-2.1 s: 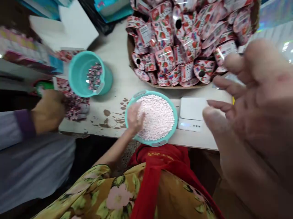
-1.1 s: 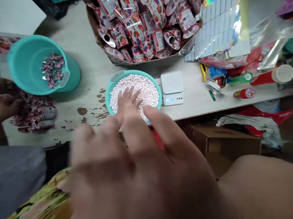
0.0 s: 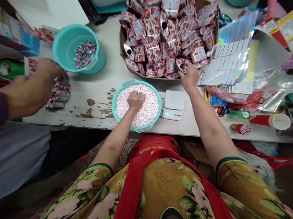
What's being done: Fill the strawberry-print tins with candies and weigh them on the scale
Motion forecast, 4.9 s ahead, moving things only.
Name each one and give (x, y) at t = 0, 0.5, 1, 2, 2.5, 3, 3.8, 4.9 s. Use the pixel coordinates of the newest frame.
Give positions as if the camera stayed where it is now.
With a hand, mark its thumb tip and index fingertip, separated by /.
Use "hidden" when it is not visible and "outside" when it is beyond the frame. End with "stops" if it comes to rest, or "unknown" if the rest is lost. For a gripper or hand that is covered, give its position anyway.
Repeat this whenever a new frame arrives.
strawberry-print tin: (183, 65) (161, 111) (142, 107) (141, 104) (144, 104) (159, 106) (175, 97) (175, 97)
strawberry-print tin: hidden hidden hidden hidden hidden hidden (174, 64) (138, 104)
left hand: (144, 95)/(143, 94) (128, 87)/(132, 91) (126, 88)/(129, 94) (126, 82)/(132, 92) (131, 81)/(135, 91) unknown
right hand: (179, 68)/(185, 61) (155, 114)/(162, 107) (137, 110)/(138, 103) (135, 108)/(138, 102) (137, 107)/(138, 100) (155, 106)/(157, 99) (167, 62)/(176, 58) (134, 108)/(136, 101)

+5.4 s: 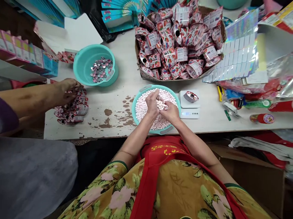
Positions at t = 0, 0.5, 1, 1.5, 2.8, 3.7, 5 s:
strawberry-print tin: (191, 97) (191, 97) (191, 97) (191, 97) (194, 98) (126, 94) (122, 93)
strawberry-print tin: (162, 105) (166, 104) (167, 105) (169, 105) (220, 108) (195, 97) (190, 106)
strawberry-print tin: (195, 69) (195, 69) (195, 69) (195, 69) (195, 69) (194, 67) (217, 109)
left hand: (158, 87)/(156, 97) (161, 84)/(161, 94) (169, 86)/(167, 96) (168, 83)/(167, 95) (192, 97)/(194, 96) (128, 94)/(128, 95) (190, 95)/(191, 97)
right hand: (160, 110)/(161, 105) (163, 108)/(164, 102) (164, 108)/(165, 104) (163, 107)/(165, 101) (214, 108)/(218, 103) (199, 59)/(198, 67) (189, 109)/(193, 105)

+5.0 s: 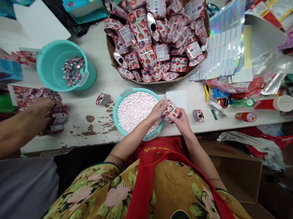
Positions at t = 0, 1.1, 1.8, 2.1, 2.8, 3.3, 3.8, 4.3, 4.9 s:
strawberry-print tin: (172, 112) (99, 87) (102, 98) stops
strawberry-print tin: (198, 116) hidden (181, 108) (161, 112) (141, 116) (146, 114) stops
left hand: (170, 101)/(173, 101) (108, 89)/(106, 94) (147, 106)/(143, 102) (146, 105)/(145, 106) (130, 100)/(132, 108) (135, 96)/(139, 104) (136, 94)/(141, 106) (137, 97)/(139, 107) (137, 94)/(140, 107)

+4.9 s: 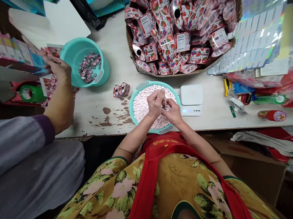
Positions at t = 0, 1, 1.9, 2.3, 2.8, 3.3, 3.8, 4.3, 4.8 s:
strawberry-print tin: (166, 105) (197, 96) (194, 96) stops
strawberry-print tin: (165, 68) (168, 61) (171, 122) (172, 115) (158, 110) (159, 107) (158, 108) (158, 107) (165, 106)
left hand: (162, 86)/(161, 101) (182, 60)/(173, 63) (165, 103)/(160, 100) (157, 99)/(156, 102) (149, 94)/(148, 98) (149, 89)/(153, 98) (150, 86)/(155, 94) (148, 88)/(155, 93) (152, 94)/(153, 95)
right hand: (160, 108)/(162, 103) (193, 97)/(198, 92) (168, 125)/(169, 117) (166, 118)/(169, 111) (155, 113)/(155, 107) (155, 110)/(156, 104) (156, 111)/(157, 106) (154, 110)/(155, 103) (161, 109)/(163, 100)

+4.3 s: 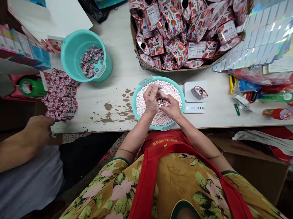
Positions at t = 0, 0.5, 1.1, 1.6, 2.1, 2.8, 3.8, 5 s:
strawberry-print tin: (199, 92) (199, 92) (199, 92) (201, 93) (183, 91) (172, 105) (216, 119) (214, 121)
strawberry-print tin: (163, 103) (171, 101) (176, 103) (231, 103) (209, 87) (203, 87) (211, 90) (205, 89)
left hand: (155, 82)/(160, 88) (157, 90)/(157, 91) (163, 100)/(162, 98) (192, 94)/(196, 92) (184, 92)/(183, 83) (166, 94)/(169, 98) (205, 88)/(207, 90) (166, 99)/(167, 98)
right hand: (159, 105)/(159, 99) (166, 105)/(168, 96) (171, 107)/(172, 98) (223, 103)/(231, 99) (197, 90)/(205, 83) (170, 111)/(176, 105) (214, 121)/(218, 117) (211, 122)/(217, 119)

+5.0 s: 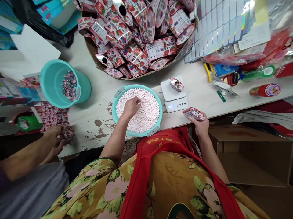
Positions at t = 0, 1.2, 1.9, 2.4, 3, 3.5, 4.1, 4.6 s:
strawberry-print tin: (194, 114) (169, 85) (167, 85) (114, 82) (95, 113) (96, 111) (94, 113) (94, 113)
strawberry-print tin: (176, 85) (90, 103) (97, 110) (97, 110) (97, 110) (97, 109) hidden hidden
strawberry-print tin: hidden hidden (184, 60) (182, 110) (167, 112) (162, 114) (156, 114) (145, 114)
left hand: (140, 105)/(141, 103) (93, 106)/(93, 106) (149, 91)/(150, 88) (118, 89)/(119, 89) (121, 111)/(122, 110) (96, 112)/(99, 110) (138, 104)/(134, 101) (131, 100)/(133, 105)
right hand: (189, 117)/(196, 112) (165, 84)/(173, 76) (186, 56)/(184, 53) (188, 108)/(185, 104) (172, 111)/(168, 106) (165, 114)/(163, 107) (155, 115)/(158, 107) (139, 118)/(141, 109)

